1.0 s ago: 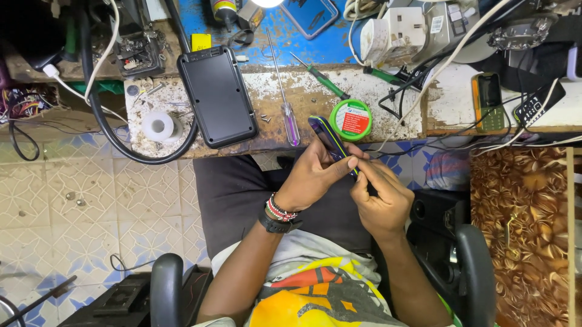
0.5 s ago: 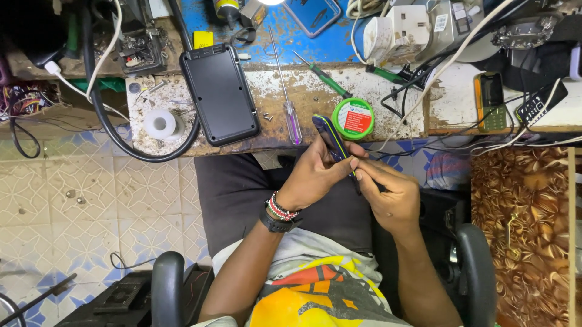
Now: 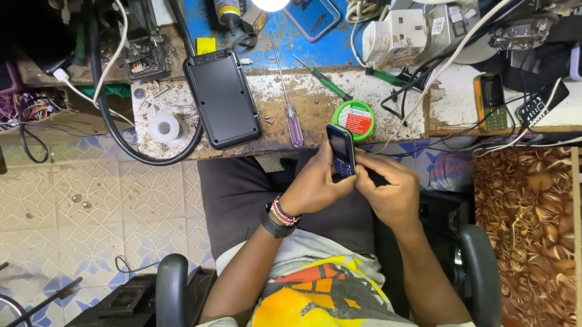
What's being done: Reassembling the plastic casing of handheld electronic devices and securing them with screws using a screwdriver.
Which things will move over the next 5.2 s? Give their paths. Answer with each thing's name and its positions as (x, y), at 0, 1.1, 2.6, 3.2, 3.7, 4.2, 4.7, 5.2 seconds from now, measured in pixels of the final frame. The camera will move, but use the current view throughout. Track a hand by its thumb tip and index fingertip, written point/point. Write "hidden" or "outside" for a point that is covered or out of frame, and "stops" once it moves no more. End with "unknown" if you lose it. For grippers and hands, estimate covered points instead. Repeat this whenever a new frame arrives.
lime green keypad phone body: (341, 153) (332, 144) (312, 157) (329, 166) stops
dark blue phone back cover: (353, 152) (339, 142) (354, 116) stops
red phone battery: hidden hidden (317, 167) (331, 177) (363, 174) (378, 162) stops
left hand: (353, 177)/(345, 143) (353, 165)/(349, 136) (280, 133)/(342, 150) (303, 132)/(361, 155) (296, 132)/(362, 157) (299, 133)/(366, 159) stops
right hand: (359, 163)/(355, 153) (361, 165)/(353, 152) (387, 139)/(384, 127) (325, 196)/(331, 155) (367, 177)/(376, 150) (386, 164)/(394, 147) (383, 166)/(392, 149) (381, 168)/(390, 150)

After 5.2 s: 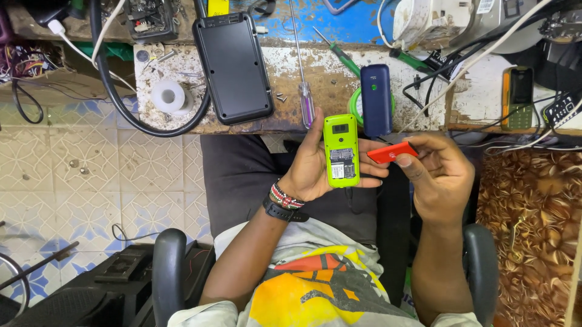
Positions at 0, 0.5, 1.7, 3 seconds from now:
lime green keypad phone body: (341, 151) (343, 149) (342, 151) (327, 143)
dark blue phone back cover: (376, 100) (376, 100) (376, 100) (333, 145)
red phone battery: (393, 153) (380, 155) (343, 165) (331, 162)
left hand: (314, 113)/(386, 148) (317, 113)/(379, 144) (318, 117)/(366, 135) (298, 109)/(363, 117)
right hand: (400, 159)/(411, 141) (384, 158)/(394, 139) (344, 162)/(343, 143) (336, 155)/(341, 136)

